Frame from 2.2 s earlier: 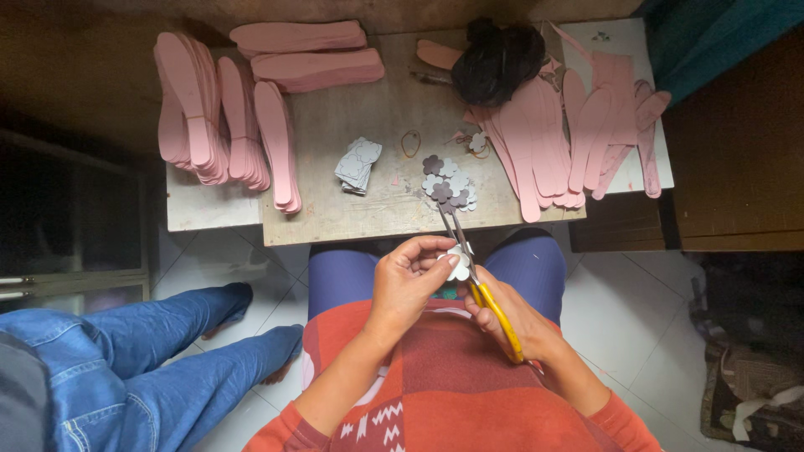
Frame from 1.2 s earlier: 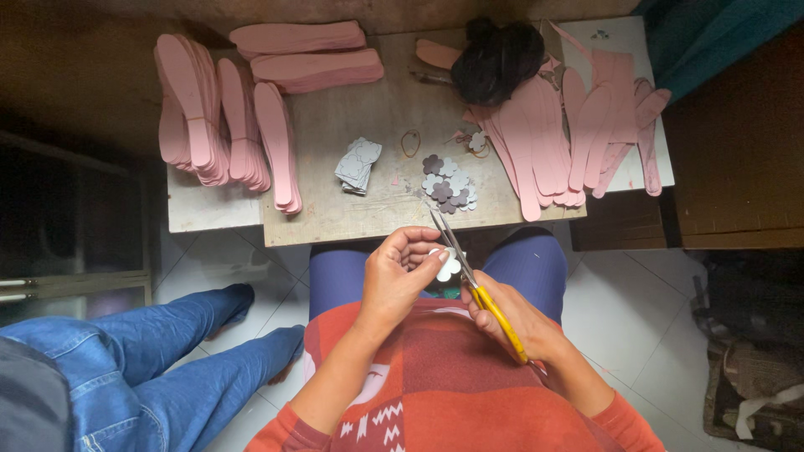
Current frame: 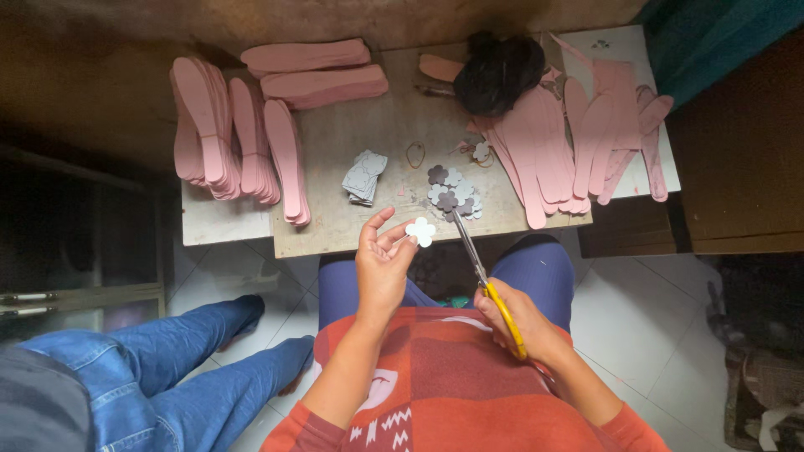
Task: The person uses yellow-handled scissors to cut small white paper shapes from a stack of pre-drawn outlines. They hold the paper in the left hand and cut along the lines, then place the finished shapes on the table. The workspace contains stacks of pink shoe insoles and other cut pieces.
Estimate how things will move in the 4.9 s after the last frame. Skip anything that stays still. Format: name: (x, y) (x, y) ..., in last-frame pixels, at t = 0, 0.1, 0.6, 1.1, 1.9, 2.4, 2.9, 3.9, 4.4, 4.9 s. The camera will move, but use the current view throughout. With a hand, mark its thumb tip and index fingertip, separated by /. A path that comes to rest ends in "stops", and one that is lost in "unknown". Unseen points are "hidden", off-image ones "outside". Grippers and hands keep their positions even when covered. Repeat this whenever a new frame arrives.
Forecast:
yellow-handled scissors: (487, 284) (487, 289) (488, 309) (498, 303) (483, 303) (484, 297) (485, 284) (480, 274) stops
white paper flower: (421, 231) (419, 230) (436, 182) hidden hidden hidden hidden hidden hidden hidden
white paper with drawn outlines: hidden hidden hidden hidden (364, 164) (365, 167) (413, 179) (444, 226) (444, 224) (436, 226)
left hand: (414, 238)/(392, 208) (412, 238)/(391, 209) (429, 183)/(402, 156) (443, 187)/(428, 156) (373, 168)/(337, 144) (356, 163)/(345, 158) (408, 192)/(393, 168) (441, 237)/(434, 207) stops
right hand: (476, 298)/(482, 308) (476, 303)/(482, 314) (477, 327)/(492, 332) (487, 318)/(504, 335) (466, 311)/(491, 318) (472, 310)/(493, 314) (486, 309)/(466, 297) (485, 310)/(476, 295) (491, 309)/(469, 288) (482, 301)/(483, 292)

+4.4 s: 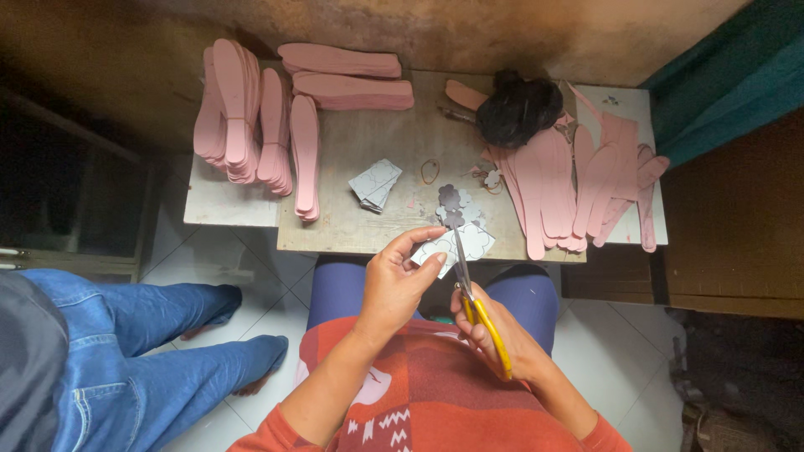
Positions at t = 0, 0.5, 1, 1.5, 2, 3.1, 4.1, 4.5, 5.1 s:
yellow-handled scissors: (470, 298) (471, 297) (454, 254) (437, 234) (449, 235) (461, 294) (465, 300) stops
white paper with drawn outlines: (447, 250) (440, 250) (424, 228) (408, 210) (410, 204) (435, 257) (436, 267) (431, 265) (426, 261)
small white paper offcut: hidden hidden (459, 217) (432, 204) hidden (407, 212) stops
left hand: (444, 257)/(442, 231) (443, 255)/(439, 229) (432, 222)/(430, 208) (419, 197)/(417, 185) (415, 197)/(404, 179) (437, 258)/(422, 240) (439, 268)/(430, 248) (434, 266)/(425, 245) (438, 269)/(432, 241)
right hand: (477, 331)/(458, 310) (469, 323)/(468, 317) (450, 261)/(443, 276) (426, 229)/(433, 262) (436, 235)/(430, 250) (459, 319)/(445, 303) (460, 326)/(448, 305) (464, 330)/(454, 318) (454, 331)/(450, 316)

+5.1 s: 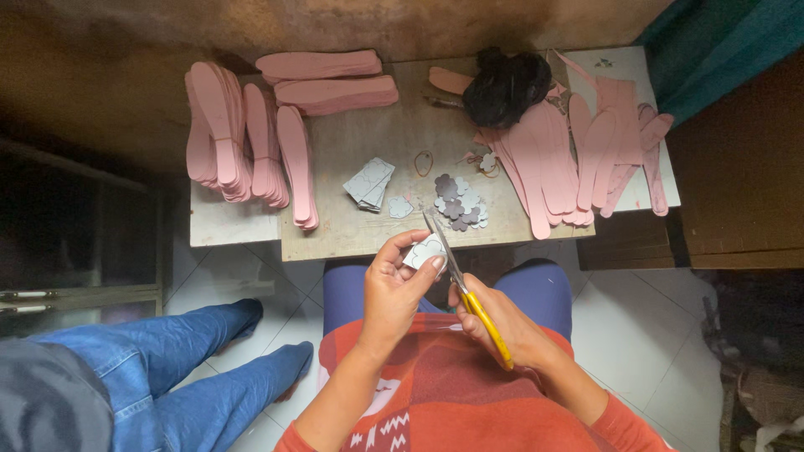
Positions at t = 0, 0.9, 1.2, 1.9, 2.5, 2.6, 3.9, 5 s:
white paper with drawn outlines: (425, 254) (423, 251) (429, 254) (429, 261) (447, 269) (451, 269) (443, 272) (430, 268)
left hand: (438, 260)/(428, 233) (426, 261)/(413, 233) (432, 262)/(418, 238) (429, 262)/(418, 246) (447, 271)/(436, 257) (447, 274)/(434, 262) (446, 272)/(437, 256) (442, 268)/(429, 241)
right hand: (461, 321)/(458, 305) (462, 327)/(470, 316) (463, 324)/(457, 308) (478, 329)/(462, 316) (483, 322)/(438, 289) (477, 324)/(439, 279) (472, 326)/(444, 275) (469, 327)/(452, 305)

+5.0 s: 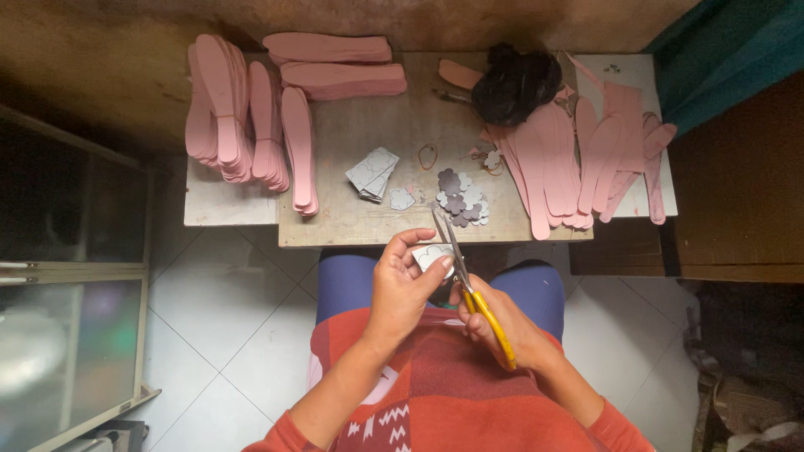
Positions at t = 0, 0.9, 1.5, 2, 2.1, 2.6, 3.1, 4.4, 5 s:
white paper with drawn outlines: (433, 260) (435, 254) (437, 253) (432, 249) (433, 248) (440, 250) (440, 252) (463, 262) (461, 264)
left hand: (446, 260)/(433, 232) (443, 264)/(429, 231) (444, 263)/(428, 229) (434, 257)/(416, 223) (434, 255)/(416, 223) (445, 263)/(429, 230) (440, 263)/(423, 227) (462, 269)/(454, 265) (460, 273)/(451, 263)
right hand: (473, 321)/(454, 299) (483, 324)/(467, 311) (476, 323)/(459, 304) (476, 330)/(475, 318) (475, 330)/(474, 319) (472, 324)/(455, 300) (477, 328)/(471, 316) (496, 318)/(451, 289) (485, 321)/(453, 287)

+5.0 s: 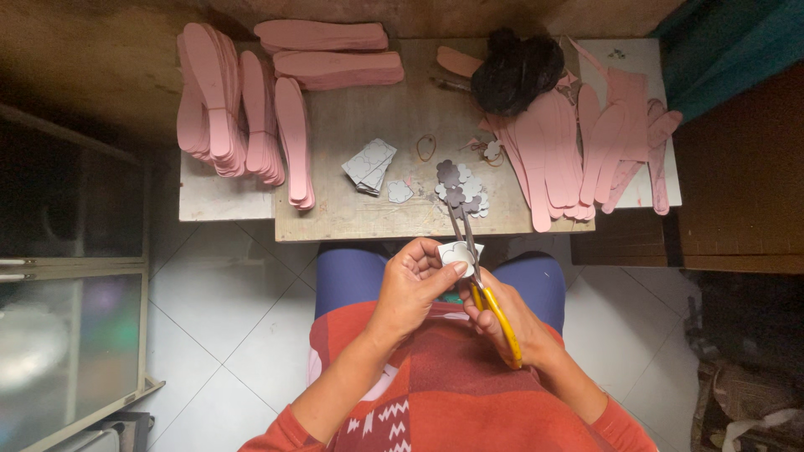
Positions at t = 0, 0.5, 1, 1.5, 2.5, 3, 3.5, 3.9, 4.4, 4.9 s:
yellow-handled scissors: (479, 282) (477, 283) (478, 284) (479, 289) (475, 284) (474, 287) (477, 296) stops
white paper with drawn outlines: (460, 257) (454, 257) (457, 261) (445, 258) (444, 253) stops
left hand: (458, 267)/(449, 257) (453, 255)/(444, 241) (459, 263)/(449, 246) (449, 261)/(440, 240) (451, 260)/(438, 234) (448, 262)/(435, 237) (448, 267)/(436, 241) (440, 262)/(425, 234) (448, 264)/(436, 233) (440, 262)/(427, 227)
right hand: (484, 316)/(452, 281) (478, 316)/(455, 285) (485, 320)/(453, 261) (487, 322)/(465, 302) (475, 318)/(457, 291) (479, 321)/(457, 298) (486, 335)/(469, 313) (484, 336)/(472, 322) (479, 327)/(451, 289) (478, 329)/(469, 313)

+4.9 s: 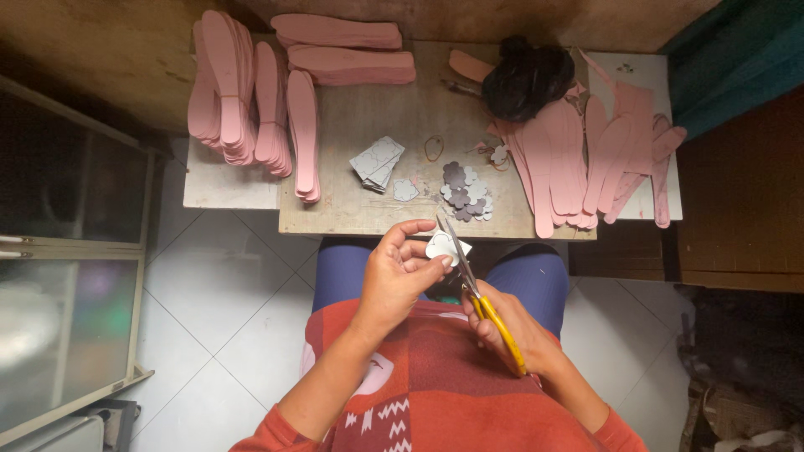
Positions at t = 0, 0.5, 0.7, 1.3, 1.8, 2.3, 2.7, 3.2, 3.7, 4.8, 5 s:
white paper with drawn outlines: (446, 249) (443, 249) (444, 249) (450, 254) (451, 253) (455, 256) (466, 258) (462, 258) (460, 264) (447, 261) (446, 261)
left hand: (445, 259)/(433, 224) (433, 253)/(418, 218) (433, 251)/(419, 218) (441, 257)/(427, 221) (443, 256)/(430, 225) (450, 263)/(442, 237) (463, 271)/(458, 255) (461, 267)/(457, 251) (462, 264)/(460, 251) (450, 262)/(440, 232) (449, 262)/(439, 232)
right hand: (481, 326)/(470, 312) (467, 325)/(481, 320) (480, 326)/(473, 318) (482, 326)/(464, 313) (487, 326)/(460, 308) (498, 319)/(462, 306) (493, 321)/(451, 273) (488, 319)/(464, 297) (483, 320)/(457, 263) (475, 317)/(451, 287) (477, 321)/(455, 296)

